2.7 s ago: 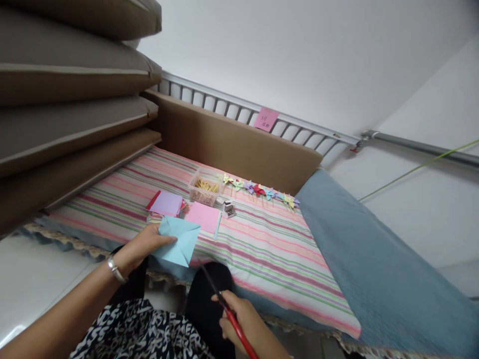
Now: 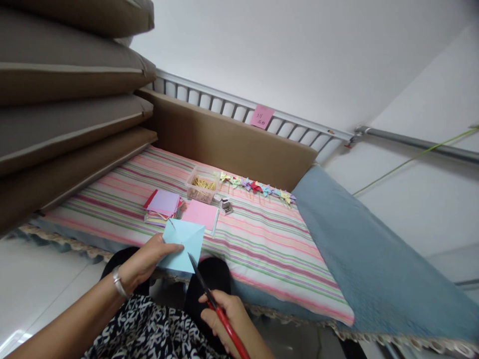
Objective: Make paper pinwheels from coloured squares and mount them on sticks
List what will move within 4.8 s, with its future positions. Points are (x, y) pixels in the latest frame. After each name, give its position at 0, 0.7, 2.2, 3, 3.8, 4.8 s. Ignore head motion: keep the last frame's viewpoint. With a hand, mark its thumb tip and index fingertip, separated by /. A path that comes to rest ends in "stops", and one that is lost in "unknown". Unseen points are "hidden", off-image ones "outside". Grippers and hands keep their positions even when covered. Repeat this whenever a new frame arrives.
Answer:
light blue paper square: (183, 245) (183, 246) (187, 221) (179, 193) (183, 194) (178, 195)
red-handled scissors: (215, 304) (215, 304) (252, 243) (247, 231) stops
left hand: (187, 246)/(188, 245) (187, 246)/(188, 245) (191, 223)/(192, 217) (182, 196)/(181, 195) (180, 191)/(182, 196) (181, 195)/(182, 197)
right hand: (200, 312)/(198, 303) (201, 313)/(198, 307) (253, 249)/(255, 239) (187, 191)/(187, 194) (190, 192)/(189, 194) (183, 196)/(185, 195)

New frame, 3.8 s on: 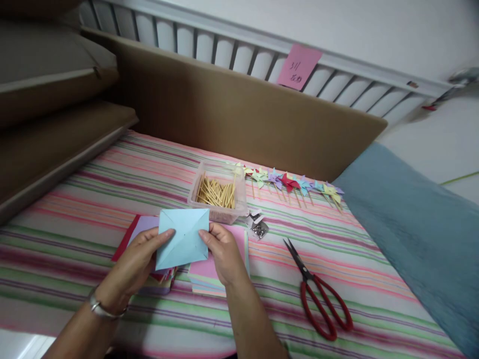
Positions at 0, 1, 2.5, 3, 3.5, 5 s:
light blue paper square: (183, 236) (174, 243) (174, 236) (167, 230) (157, 232) (175, 245)
left hand: (177, 231)/(183, 237) (180, 245)/(184, 242) (166, 235)/(169, 224) (142, 224)/(164, 216) (157, 235)/(163, 232) (178, 250)/(177, 257)
right hand: (199, 231)/(197, 231) (185, 247)/(188, 238) (208, 239)/(200, 234) (197, 247)/(185, 240) (180, 254)/(167, 249) (181, 252)/(180, 254)

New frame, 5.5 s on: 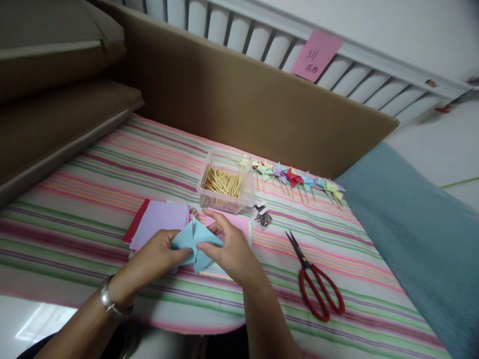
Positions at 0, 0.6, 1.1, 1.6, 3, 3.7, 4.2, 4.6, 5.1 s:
light blue paper square: (195, 244) (202, 231) (195, 224) (173, 218) (185, 222) (190, 227) (200, 251) (201, 236) (197, 228)
left hand: (193, 250)/(191, 255) (190, 226)/(197, 220) (196, 227)/(195, 227) (175, 217)/(174, 215) (188, 229)/(188, 229) (188, 235)/(190, 234) (196, 256)/(197, 259) (193, 231)/(196, 225) (197, 228)/(197, 229)
right hand: (200, 244)/(202, 211) (205, 232)/(210, 208) (198, 225)/(206, 208) (200, 236)/(194, 217) (193, 234)/(190, 237) (199, 230)/(203, 214) (199, 254)/(195, 219) (203, 235)/(207, 207) (199, 226)/(207, 208)

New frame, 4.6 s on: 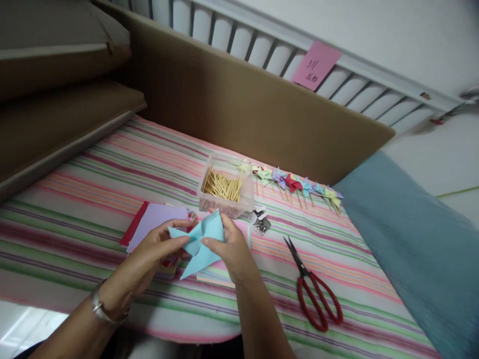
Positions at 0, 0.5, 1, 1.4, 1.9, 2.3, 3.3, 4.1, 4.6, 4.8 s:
light blue paper square: (200, 241) (196, 232) (170, 223) (167, 223) (176, 229) (181, 233) (190, 251) (201, 239) (199, 232) (196, 235)
left hand: (192, 236)/(196, 229) (197, 233)/(197, 234) (172, 221)/(172, 221) (169, 220)/(171, 218) (180, 228)/(180, 227) (185, 231)/(185, 233) (191, 257)/(196, 255) unknown
right hand: (202, 240)/(206, 211) (198, 231)/(207, 213) (200, 240)/(199, 217) (191, 246)/(179, 240) (186, 243)/(185, 244) (190, 239)/(186, 241) (201, 253)/(197, 224) (209, 250)/(201, 225) (205, 237)/(205, 212) (202, 235)/(204, 212)

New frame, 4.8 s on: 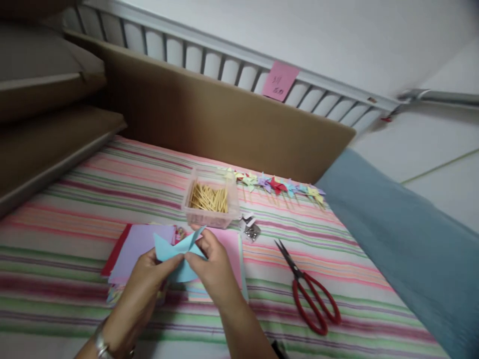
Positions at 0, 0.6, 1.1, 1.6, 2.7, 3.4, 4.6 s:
light blue paper square: (181, 253) (153, 240) (155, 244) (157, 247) (172, 251) (172, 251) (171, 246)
left hand: (186, 252)/(181, 252) (156, 238)/(157, 232) (158, 240)/(160, 237) (162, 243)/(162, 238) (176, 249)/(175, 252) (176, 248)/(175, 253) (170, 243)/(170, 251)
right hand: (187, 252)/(188, 228) (192, 257)/(173, 245) (188, 257)/(175, 254) (181, 261)/(171, 260) (183, 253)/(180, 257) (187, 249)/(185, 244) (178, 254)/(178, 251)

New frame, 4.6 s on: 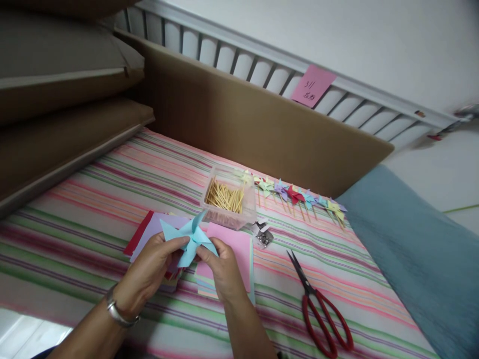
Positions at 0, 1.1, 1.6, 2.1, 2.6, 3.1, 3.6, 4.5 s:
light blue paper square: (191, 237) (202, 242) (194, 238) (186, 235) (186, 234) (187, 235) (187, 234) (192, 236)
left hand: (191, 235)/(190, 242) (197, 254)/(196, 248) unknown
right hand: (197, 247)/(197, 244) (203, 243)/(203, 233) (271, 242)/(265, 241) (258, 235)/(261, 235) (257, 238)/(260, 236) (256, 238)/(259, 238) (263, 235)/(260, 239) (261, 233)/(263, 232)

